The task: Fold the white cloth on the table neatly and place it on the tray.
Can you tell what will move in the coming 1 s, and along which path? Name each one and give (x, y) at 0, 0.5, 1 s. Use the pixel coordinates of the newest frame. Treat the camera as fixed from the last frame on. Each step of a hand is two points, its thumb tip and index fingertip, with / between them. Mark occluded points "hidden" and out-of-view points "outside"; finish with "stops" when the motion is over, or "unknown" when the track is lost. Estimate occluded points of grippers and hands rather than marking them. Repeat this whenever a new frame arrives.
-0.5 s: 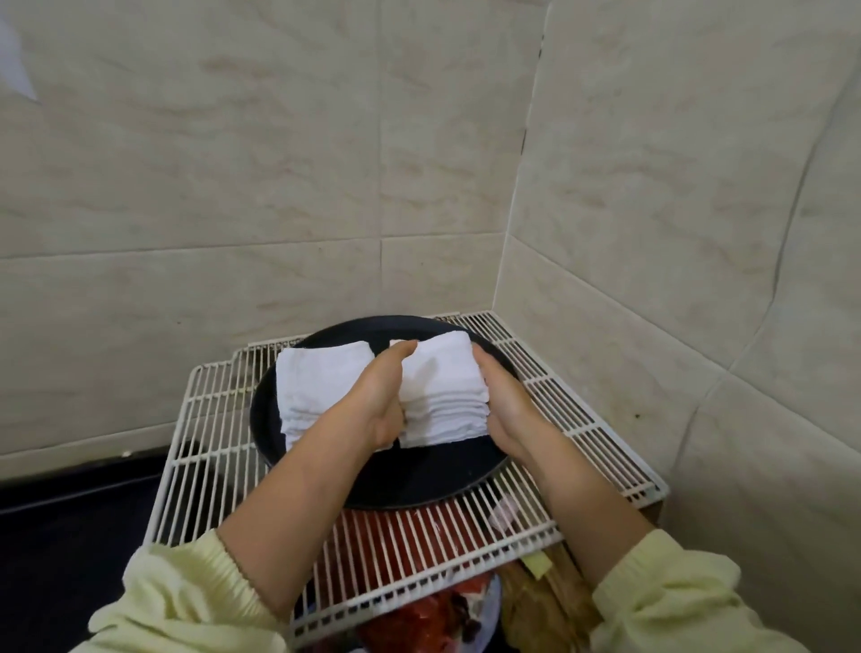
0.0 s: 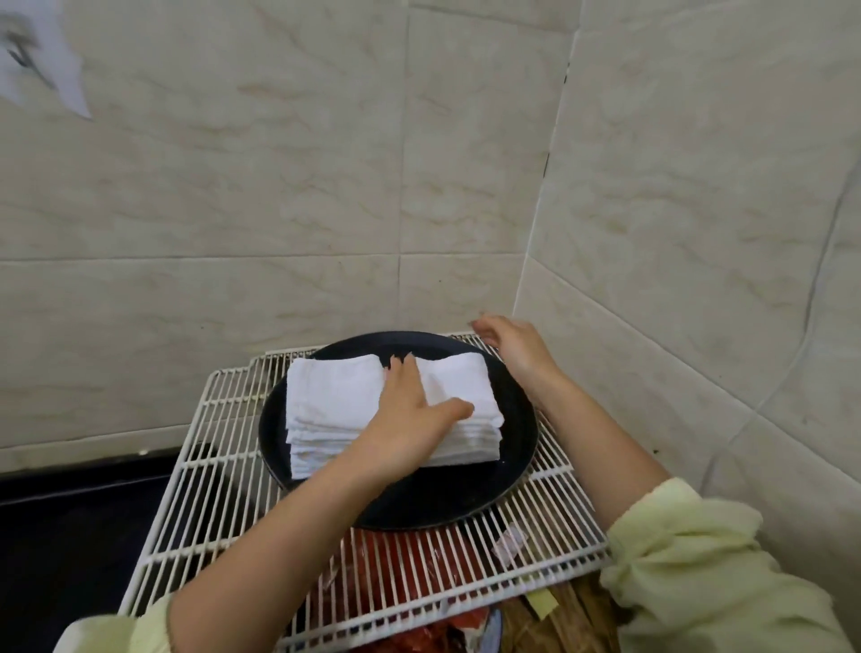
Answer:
left hand: (466, 395)/(410, 346) (465, 447)/(420, 347) (471, 443)/(438, 369)
right hand: (481, 321)/(469, 337) (420, 360)/(426, 372) (459, 349)/(451, 343)

